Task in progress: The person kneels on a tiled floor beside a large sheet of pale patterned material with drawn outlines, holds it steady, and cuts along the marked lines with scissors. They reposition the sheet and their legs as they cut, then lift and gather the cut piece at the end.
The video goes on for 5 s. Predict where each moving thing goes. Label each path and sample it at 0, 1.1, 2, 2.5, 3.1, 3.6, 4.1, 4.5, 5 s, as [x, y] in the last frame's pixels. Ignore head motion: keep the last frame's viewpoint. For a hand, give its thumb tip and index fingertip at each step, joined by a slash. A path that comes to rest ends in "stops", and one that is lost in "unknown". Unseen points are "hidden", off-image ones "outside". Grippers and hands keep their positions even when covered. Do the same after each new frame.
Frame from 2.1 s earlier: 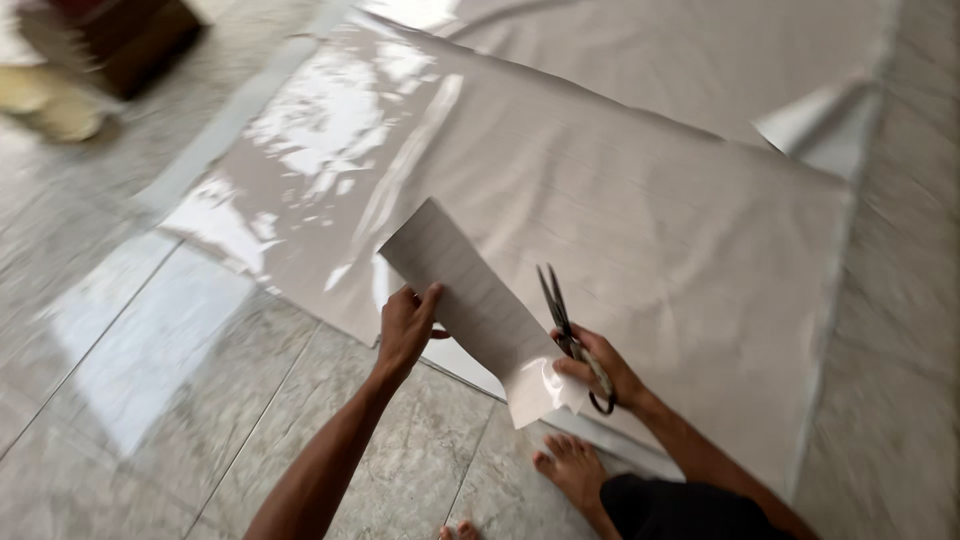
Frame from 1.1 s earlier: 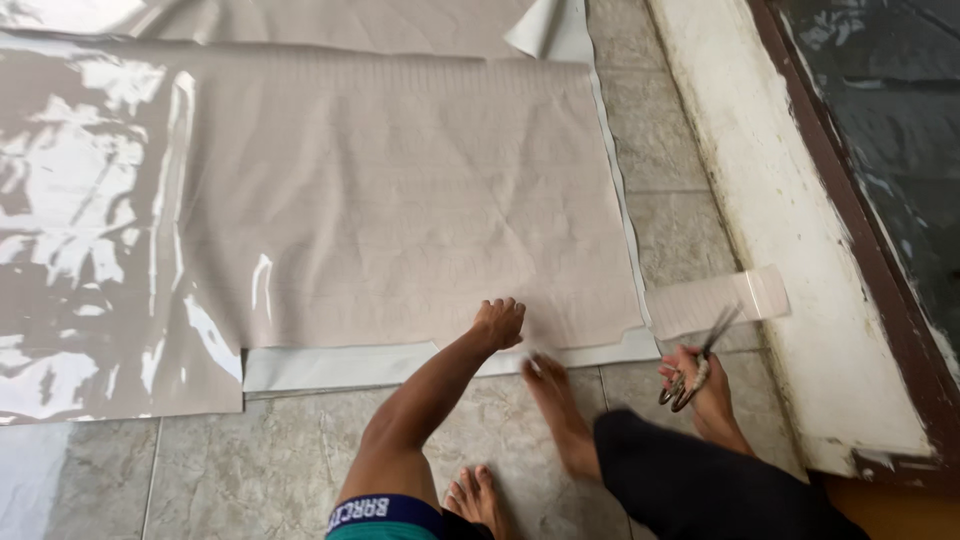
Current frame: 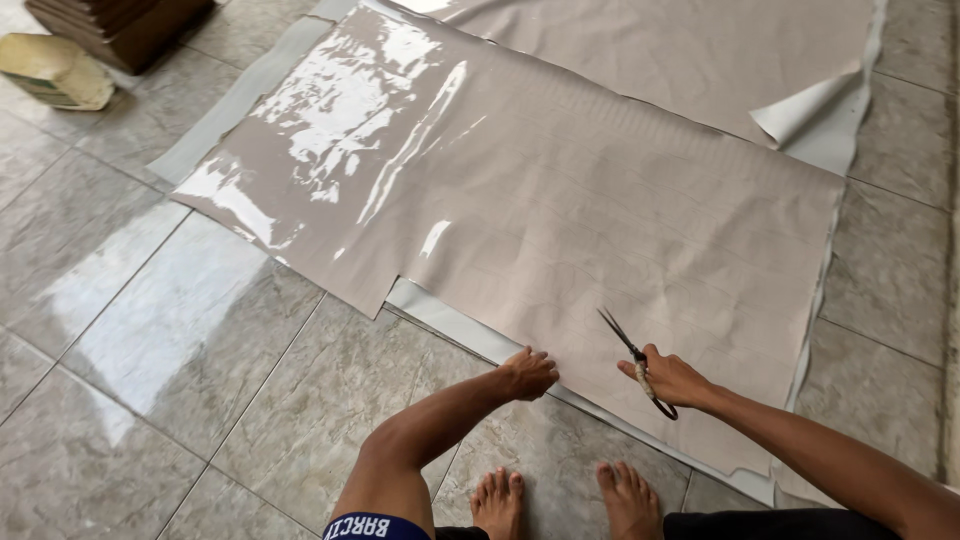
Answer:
black metal scissors: [638, 360] [677, 344] [723, 263] [795, 157] [854, 81] [831, 52] outside outside outside
large glossy beige sheet: [675, 52] [675, 52] [675, 52] [675, 52] outside outside outside outside outside
left hand: [545, 385]/[549, 375] [482, 359]/[475, 312] [627, 295]/[593, 233] [616, 313]/[578, 255] [622, 256]/[589, 222] [722, 85]/[693, 91] outside outside outside
right hand: [613, 362]/[640, 367] [656, 353]/[685, 345] [707, 257]/[736, 256] [776, 154]/[797, 164] [832, 73]/[839, 81] [812, 34]/[819, 38] outside outside outside

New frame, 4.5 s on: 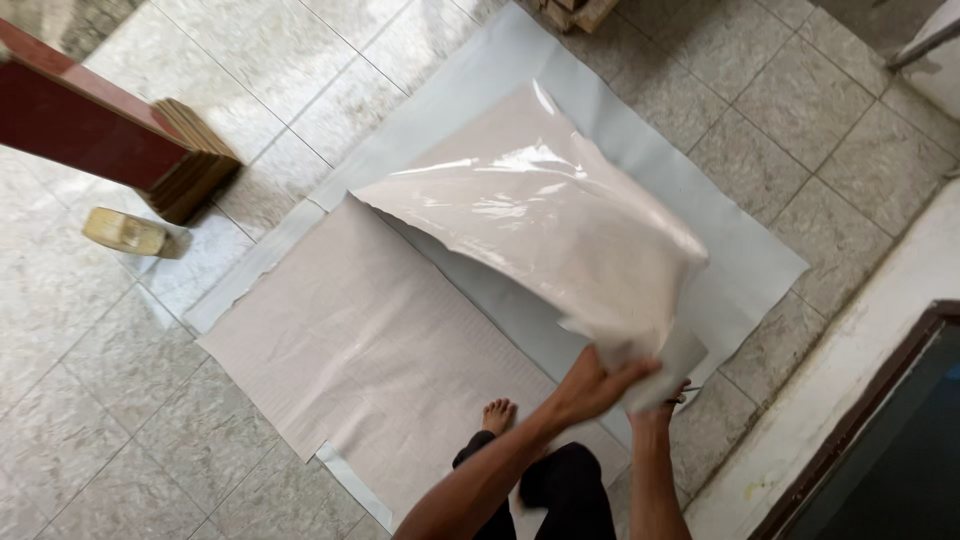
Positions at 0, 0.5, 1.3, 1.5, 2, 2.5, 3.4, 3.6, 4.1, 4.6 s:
black metal scissors: [684, 390] [694, 261] [415, 245] [349, 209] [219, 321] [384, 306] outside [334, 142] [544, 364] outside
large glossy beige sheet: [540, 210] [478, 315] [290, 415] [227, 406] [38, 355] [247, 398] [70, 236] [65, 238] [325, 350] [345, 413]
left hand: [648, 366]/[644, 361] [438, 455]/[405, 436] outside outside outside outside outside outside outside outside
right hand: [690, 365]/[654, 347] [694, 242]/[647, 234] [387, 229]/[385, 240] [313, 198]/[325, 204] [171, 291]/[216, 310] [342, 300]/[370, 282] outside [224, 18]/outside [513, 367]/[537, 366] outside

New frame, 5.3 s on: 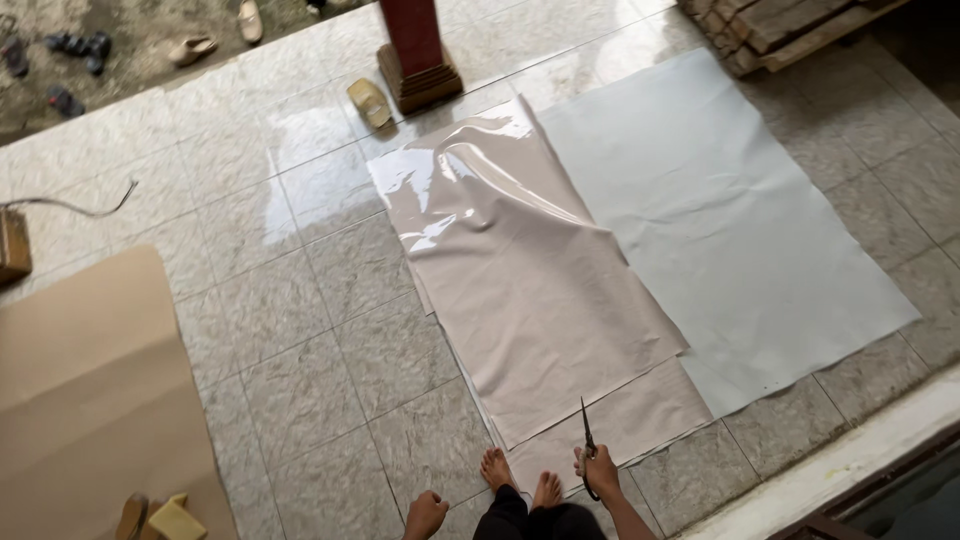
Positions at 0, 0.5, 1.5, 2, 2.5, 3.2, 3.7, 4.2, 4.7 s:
black metal scissors: [588, 447] [616, 475] [618, 392] [639, 411] [651, 446] [641, 446] [638, 425] [653, 399] [569, 301]
notched glossy beige sheet: [638, 420] [638, 420] [638, 420] [638, 420] [638, 420] [532, 338] [530, 346] [534, 352] [498, 334]
large glossy beige sheet: [518, 278] [518, 278] [534, 310] [537, 323] [542, 333] [540, 333] [532, 329] [537, 339] [500, 322]
left hand: [459, 495]/[445, 497] [504, 476]/[494, 467] [543, 443]/[538, 426] [548, 474]/[545, 454] [553, 494]/[564, 485] [590, 502]/[586, 459] [557, 420]/[560, 417] [530, 424]/[540, 412] [555, 470]/[567, 441]
right hand: [566, 432]/[578, 444] [596, 452]/[605, 465] [610, 382]/[618, 390] [631, 404]/[640, 409] [644, 437]/[656, 446] [630, 437]/[636, 444] [630, 409]/[633, 412] [635, 380]/[655, 378] [554, 320]/[556, 307]

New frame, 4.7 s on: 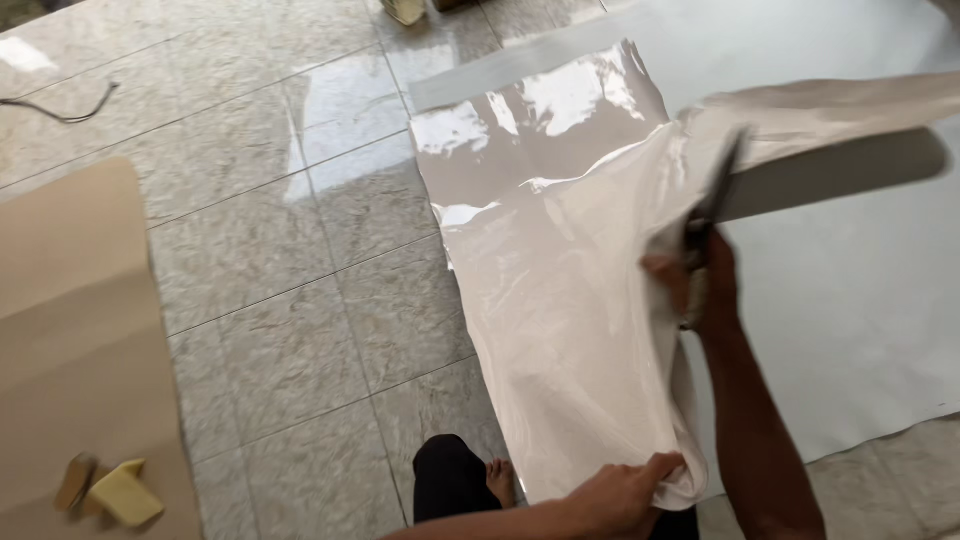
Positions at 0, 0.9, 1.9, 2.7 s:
black metal scissors: [703, 225] [44, 523] outside outside
notched glossy beige sheet: [570, 278] outside hidden outside
large glossy beige sheet: [570, 262] outside outside outside
left hand: [658, 506]/[682, 460] outside unknown
right hand: [672, 257]/[674, 237] outside outside outside

